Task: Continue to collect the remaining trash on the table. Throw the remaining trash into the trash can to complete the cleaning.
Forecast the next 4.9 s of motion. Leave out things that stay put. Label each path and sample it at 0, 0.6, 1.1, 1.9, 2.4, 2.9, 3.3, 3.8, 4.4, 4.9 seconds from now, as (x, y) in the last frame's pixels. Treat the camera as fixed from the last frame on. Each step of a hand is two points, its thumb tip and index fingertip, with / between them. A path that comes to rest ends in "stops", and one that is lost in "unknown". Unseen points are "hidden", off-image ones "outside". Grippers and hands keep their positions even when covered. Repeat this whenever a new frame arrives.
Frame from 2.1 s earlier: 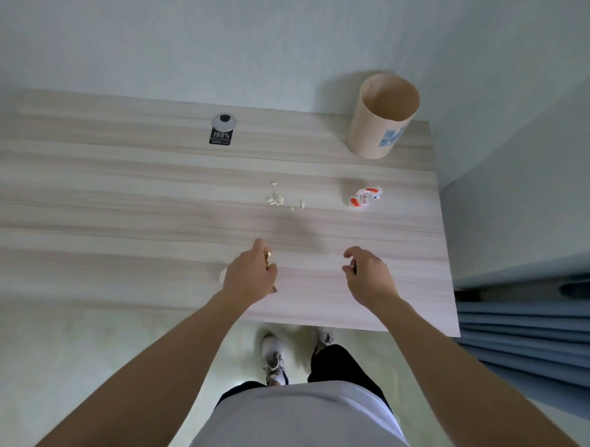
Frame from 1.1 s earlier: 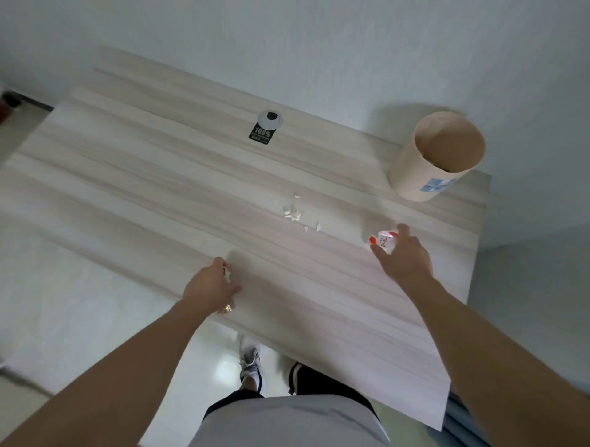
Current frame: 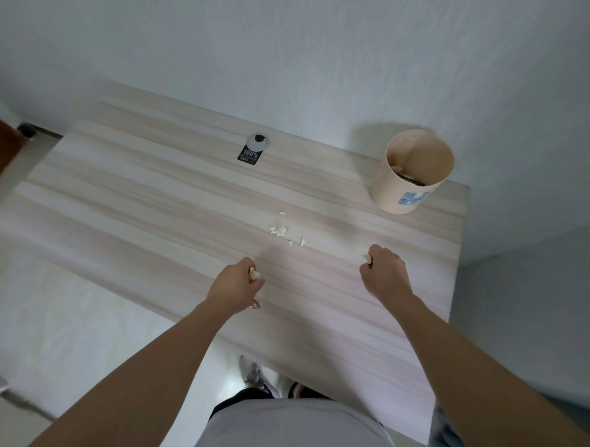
gold-orange snack wrapper: (254, 302) (276, 271) (287, 229) (397, 113) (427, 103) (432, 111) (408, 182) stops
crumpled white tissue: (255, 274) (282, 245) (296, 200) (408, 114) (436, 106) (438, 110) (426, 134) (400, 171) stops
white and red wrapper: (368, 259) (376, 268) (405, 250) (572, 168) outside (571, 135) (561, 152) (566, 149) (551, 123) (472, 120)
left hand: (261, 277)/(253, 276) (282, 252)/(273, 247) (283, 211)/(278, 203) (418, 116)/(415, 108) (464, 98)/(464, 90) (463, 95)/(467, 91) (455, 123)/(460, 111) (451, 112)/(457, 70) (400, 72)/(400, 48) (333, 60)/(332, 42)
right hand: (373, 266)/(373, 267) (372, 270)/(378, 273) (404, 264)/(408, 268) (574, 180)/(584, 179) outside (580, 137)/outside (568, 154)/(580, 155) (575, 152)/(588, 153) (562, 124)/(569, 125) (472, 111)/(481, 117)

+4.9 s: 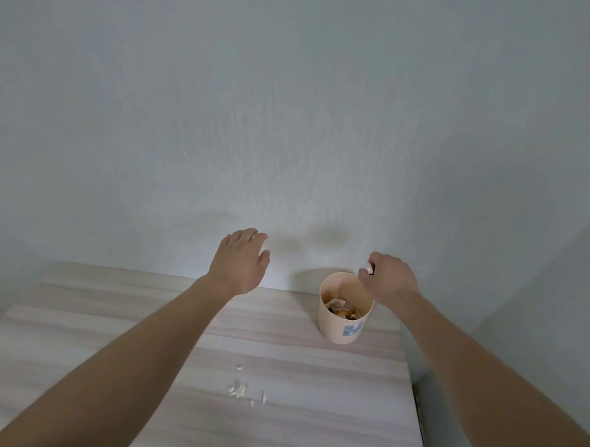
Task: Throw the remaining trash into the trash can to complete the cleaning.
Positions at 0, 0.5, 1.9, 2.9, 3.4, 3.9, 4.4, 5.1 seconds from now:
white and red wrapper: (371, 268) (346, 280) (346, 304) stops
small white scraps: (240, 390) (240, 390) (240, 390) (240, 390) (240, 390) (240, 390) (244, 397) (253, 393)
left hand: (265, 251)/(262, 237) (245, 247)/(244, 234) (213, 264)/(214, 243) (207, 337)/(209, 317) (219, 376)/(226, 351) (228, 396)/(242, 368) (226, 388)/(228, 393) (203, 390)/(204, 394)
right hand: (366, 269)/(373, 272) (339, 276)/(344, 274) (339, 271)/(350, 244) (297, 342)/(305, 322) (272, 384)/(282, 364) (255, 399)/(267, 386) (245, 405)/(251, 380) (248, 388)/(249, 387)

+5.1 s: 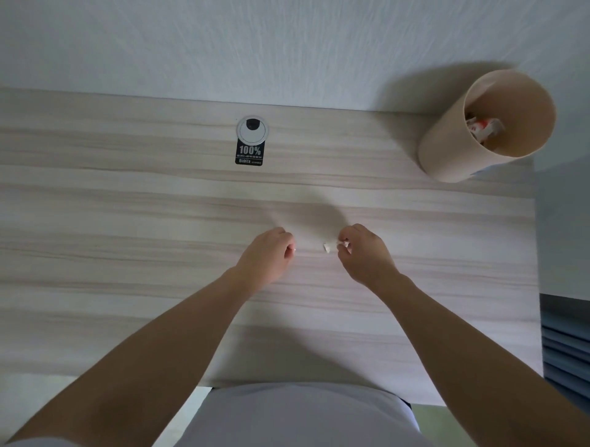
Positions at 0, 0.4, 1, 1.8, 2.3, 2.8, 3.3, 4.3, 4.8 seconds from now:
small white scraps: (342, 245) (366, 252) (350, 252) (347, 253) (361, 251) (413, 257) (538, 225) outside hidden
left hand: (286, 249)/(289, 253) (317, 247)/(321, 252) (324, 247)/(325, 246) (322, 245)/(321, 247) (300, 243)/(301, 245) (338, 249)/(340, 255) (397, 212)/(400, 221) (508, 47)/(503, 61) (489, 43)/(489, 54)
right hand: (342, 244)/(341, 243) (366, 252)/(362, 240) (348, 257)/(343, 242) (351, 253)/(348, 254) (365, 251)/(361, 252) (416, 255)/(413, 258) (532, 223)/(533, 226) outside outside

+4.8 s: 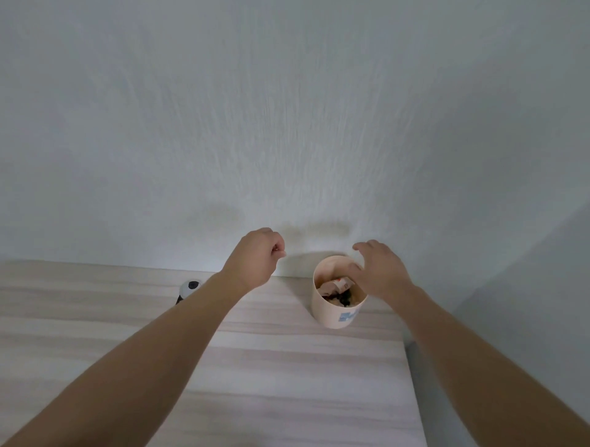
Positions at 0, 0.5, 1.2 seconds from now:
left hand: (280, 250)/(279, 255) (290, 249)/(288, 254) (344, 263)/(345, 271)
right hand: (351, 261)/(355, 245) (365, 260)/(373, 233) (429, 271)/(436, 248)

